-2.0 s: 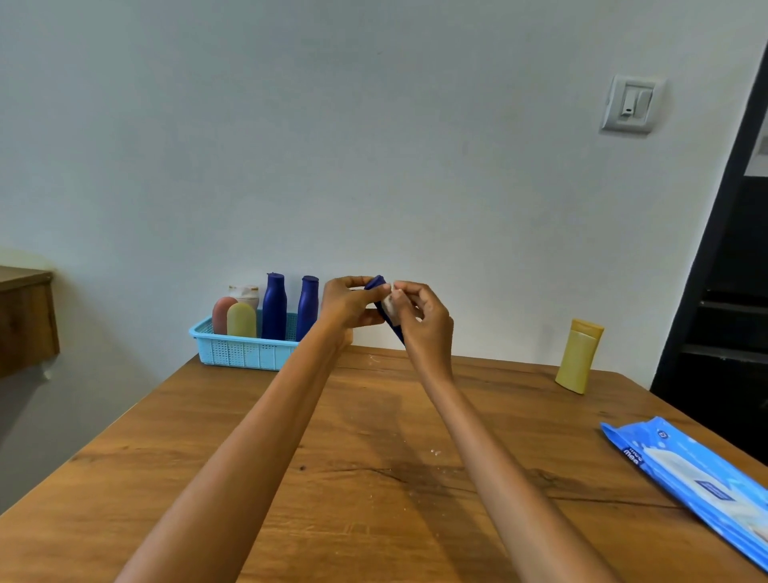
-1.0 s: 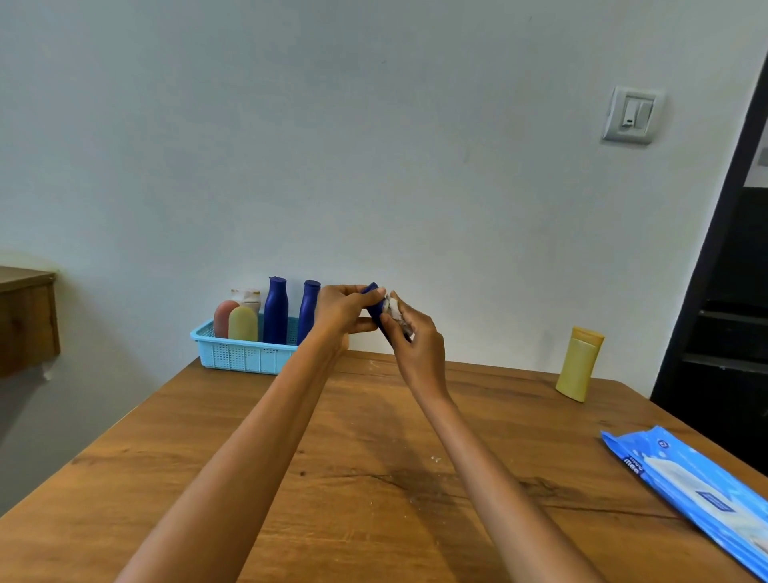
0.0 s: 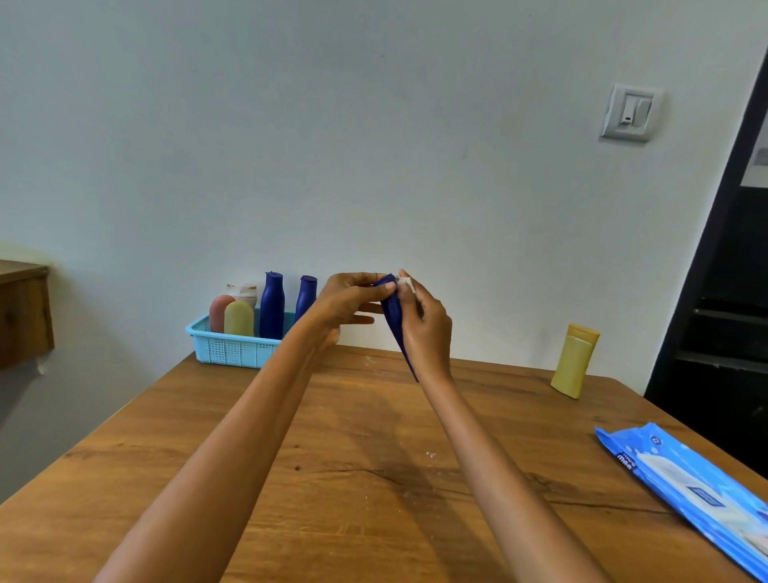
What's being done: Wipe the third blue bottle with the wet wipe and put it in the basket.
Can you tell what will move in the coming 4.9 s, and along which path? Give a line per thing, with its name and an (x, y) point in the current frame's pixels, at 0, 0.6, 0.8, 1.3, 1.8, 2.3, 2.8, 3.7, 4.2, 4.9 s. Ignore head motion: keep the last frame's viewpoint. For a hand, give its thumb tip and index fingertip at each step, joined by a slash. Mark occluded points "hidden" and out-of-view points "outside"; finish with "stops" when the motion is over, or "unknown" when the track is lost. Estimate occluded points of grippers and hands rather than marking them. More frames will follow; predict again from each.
dark blue bottle: (397, 325) (397, 317) (400, 310) (388, 315) (379, 322) (393, 335) (410, 341) (384, 317) stops
crumpled white wet wipe: (407, 285) (417, 361) (415, 355) (426, 338) (393, 318) (403, 315) (422, 299) (395, 303) (392, 307) (394, 317)
left hand: (394, 285)/(391, 281) (390, 277)/(380, 263) (393, 278)/(381, 259) (393, 279)/(375, 265) (377, 278)/(358, 282) (395, 287)/(377, 297) (405, 298)/(398, 296) (375, 285)/(363, 276) (380, 292)/(368, 287) (377, 291)/(360, 286)
right hand: (402, 285)/(400, 270) (417, 330)/(408, 343) (415, 343)/(397, 355) (432, 328)/(420, 332) (394, 331)/(394, 307) (395, 318)/(398, 298) (419, 300)/(417, 285) (393, 315)/(394, 295) (390, 310)/(391, 293) (394, 315)/(395, 301)

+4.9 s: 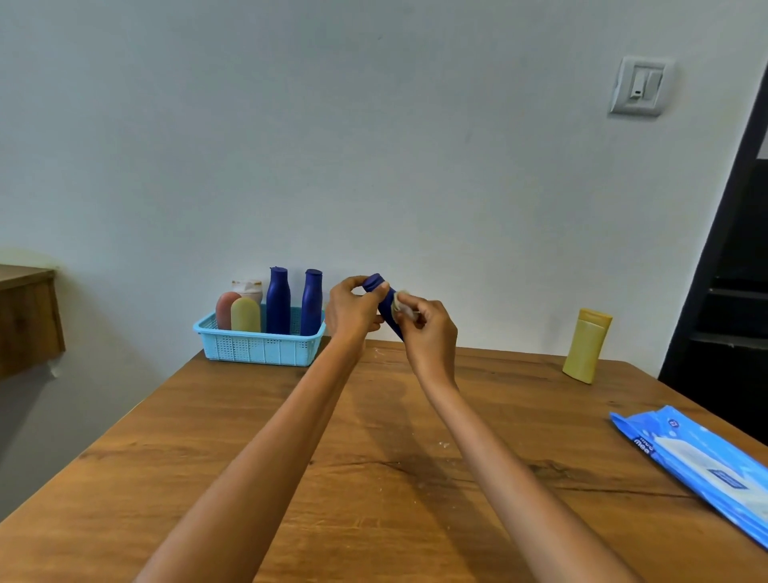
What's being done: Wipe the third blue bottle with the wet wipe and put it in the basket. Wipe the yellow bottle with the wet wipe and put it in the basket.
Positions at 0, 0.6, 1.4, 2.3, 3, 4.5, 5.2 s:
dark blue bottle: (390, 314) (391, 308) (395, 317) (391, 328) (314, 289) (292, 312) (292, 308)
crumpled white wet wipe: (402, 308) (425, 334) (418, 322) (400, 304) (367, 317) (333, 302) (449, 318)
left hand: (384, 283)/(366, 277) (372, 278)/(354, 271) (382, 285)/(379, 269) (392, 277)/(369, 273) (310, 247)/(293, 235) (297, 273)/(294, 267) (422, 314)/(414, 302)
right hand: (402, 306)/(402, 291) (427, 328)/(433, 316) (421, 320)/(416, 302) (398, 309)/(398, 288) (368, 323)/(359, 315) (334, 302)/(332, 294) (454, 320)/(451, 301)

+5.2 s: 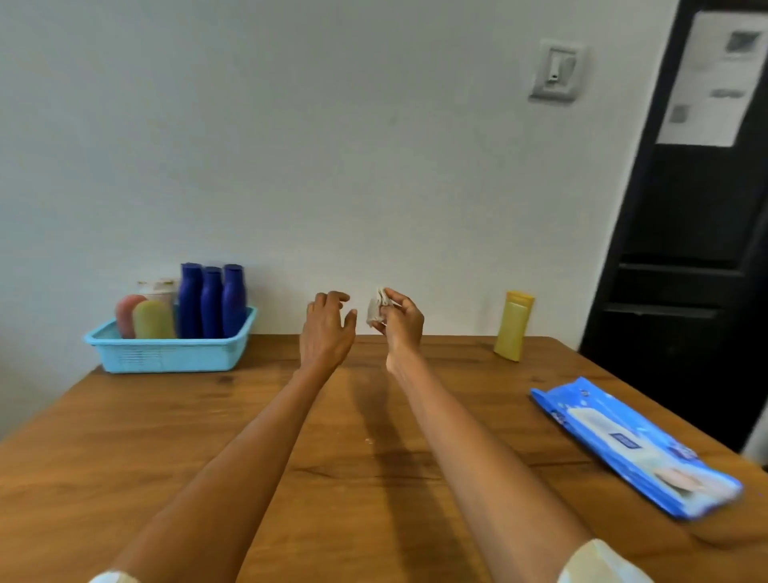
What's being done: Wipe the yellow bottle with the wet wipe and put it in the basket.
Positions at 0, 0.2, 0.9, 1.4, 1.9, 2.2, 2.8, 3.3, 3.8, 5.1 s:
crumpled white wet wipe: (379, 309) (463, 295) (542, 300) (490, 295) (426, 321) (411, 311) (396, 318) (347, 278) (331, 276) (317, 285)
yellow bottle: (514, 326) (514, 326) (516, 328) (459, 335) (384, 358) (383, 357) (374, 363) (345, 324) (337, 324) (323, 309)
left hand: (351, 306)/(344, 295) (438, 312)/(431, 292) (515, 305)/(518, 289) (464, 304)/(449, 293) (401, 309)/(385, 311) (386, 309)/(389, 306) (388, 328)/(389, 313) (330, 279)/(349, 274) (324, 272)/(341, 272) (302, 268)/(315, 262)
right hand: (384, 311)/(381, 292) (464, 294)/(462, 279) (549, 305)/(548, 287) (499, 303)/(497, 280) (430, 328)/(438, 308) (406, 314)/(411, 300) (387, 310)/(393, 305) (344, 277)/(340, 259) (330, 280)/(320, 260) (325, 302)/(318, 274)

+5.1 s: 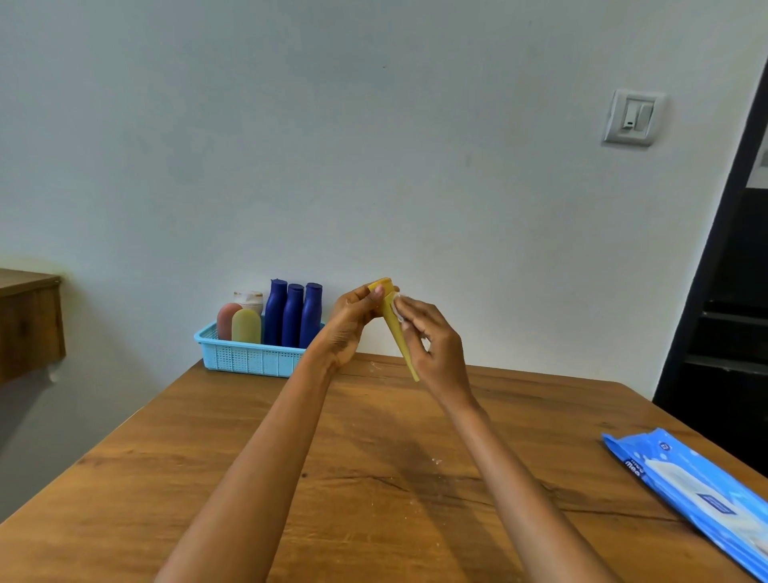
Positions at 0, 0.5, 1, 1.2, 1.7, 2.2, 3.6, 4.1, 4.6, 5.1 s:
crumpled white wet wipe: (397, 307) (404, 305) (405, 301) (403, 323) (399, 332) (390, 339) (409, 312) (410, 359) (418, 328) (433, 335)
yellow bottle: (398, 329) (400, 317) (405, 330) (397, 327) (393, 327) (382, 321) (406, 336) (390, 327) (412, 344) (412, 350)
left hand: (383, 290)/(393, 286) (400, 290)/(403, 284) (401, 292)/(401, 282) (390, 291)/(390, 281) (386, 289)/(386, 281) (376, 285)/(374, 281) (403, 299)/(401, 288) (388, 290)/(372, 280) (421, 311)/(407, 310) (406, 300)/(398, 307)
right hand: (403, 322)/(399, 297) (398, 314)/(405, 285) (407, 309)/(407, 288) (414, 317)/(402, 309) (410, 334)/(399, 317) (387, 357)/(384, 329) (413, 324)/(414, 299) (409, 353)/(411, 338) (414, 332)/(423, 307) (424, 340)/(432, 322)

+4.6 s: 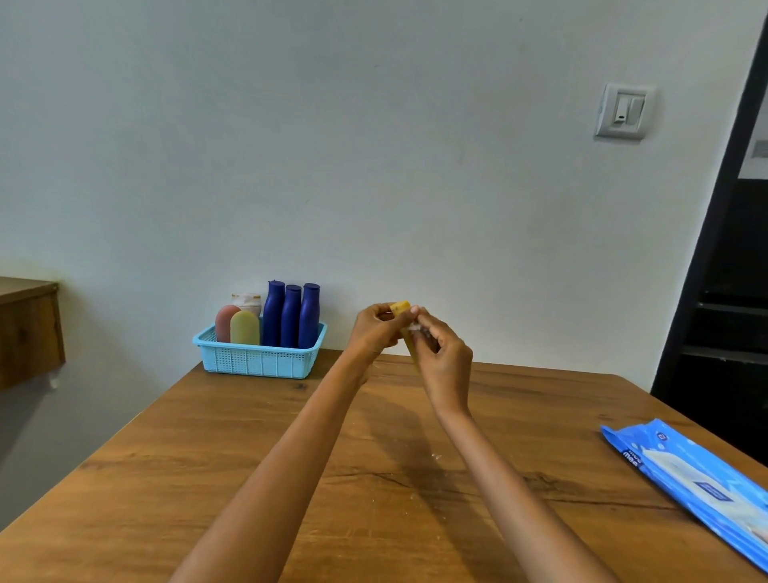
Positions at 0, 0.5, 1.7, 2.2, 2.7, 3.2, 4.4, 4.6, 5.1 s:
crumpled white wet wipe: (415, 325) (430, 332) (421, 321) (416, 304) (411, 305) (407, 339) (402, 320) (419, 349) (402, 328)
yellow bottle: (409, 341) (410, 347) (415, 345) (414, 340) (412, 333) (379, 319) (391, 313) (388, 314) (383, 311)
left hand: (417, 308)/(404, 307) (403, 298)/(395, 305) (405, 301)/(419, 305) (406, 293)/(416, 296) (405, 289)/(412, 294) (369, 283)/(363, 288) (374, 277)/(384, 274) (368, 278)/(376, 274) (367, 278)/(372, 274)
right hand: (411, 329)/(419, 304) (422, 337)/(429, 319) (426, 323)/(420, 304) (414, 320)/(407, 295) (417, 315)/(411, 293) (394, 375)/(392, 332) (415, 323)/(401, 308) (429, 330)/(411, 325) (407, 336)/(401, 313)

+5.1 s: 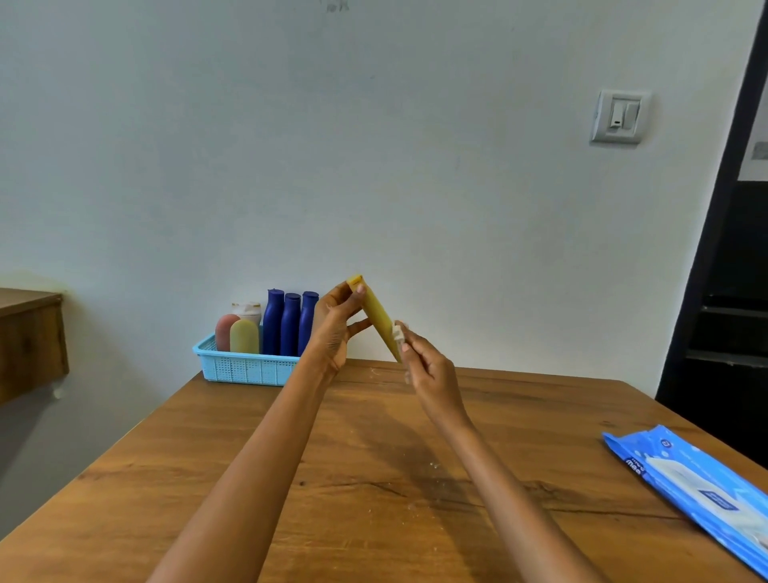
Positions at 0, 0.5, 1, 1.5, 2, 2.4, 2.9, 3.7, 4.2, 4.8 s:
crumpled white wet wipe: (398, 335) (415, 368) (416, 306) (400, 356) (408, 317) (403, 348) (417, 345) (440, 317) (430, 316) (414, 336)
yellow bottle: (379, 319) (390, 323) (404, 335) (382, 324) (399, 345) (387, 342) (400, 345) (418, 349) (413, 351) (402, 352)
left hand: (363, 286)/(368, 281) (385, 291)/(377, 276) (402, 300)/(397, 287) (372, 291)/(370, 283) (395, 305)/(394, 299) (386, 304)/(385, 299) (391, 305)/(398, 297) (403, 299)/(406, 306) (404, 309)/(408, 304) (410, 315)/(413, 306)
right hand: (403, 343)/(397, 320) (413, 357)/(407, 353) (428, 305)/(418, 282) (401, 358)/(402, 351) (406, 327)/(404, 316) (392, 356)/(404, 343) (419, 343)/(411, 338) (424, 322)/(432, 306) (427, 324)/(427, 309) (419, 323)/(416, 325)

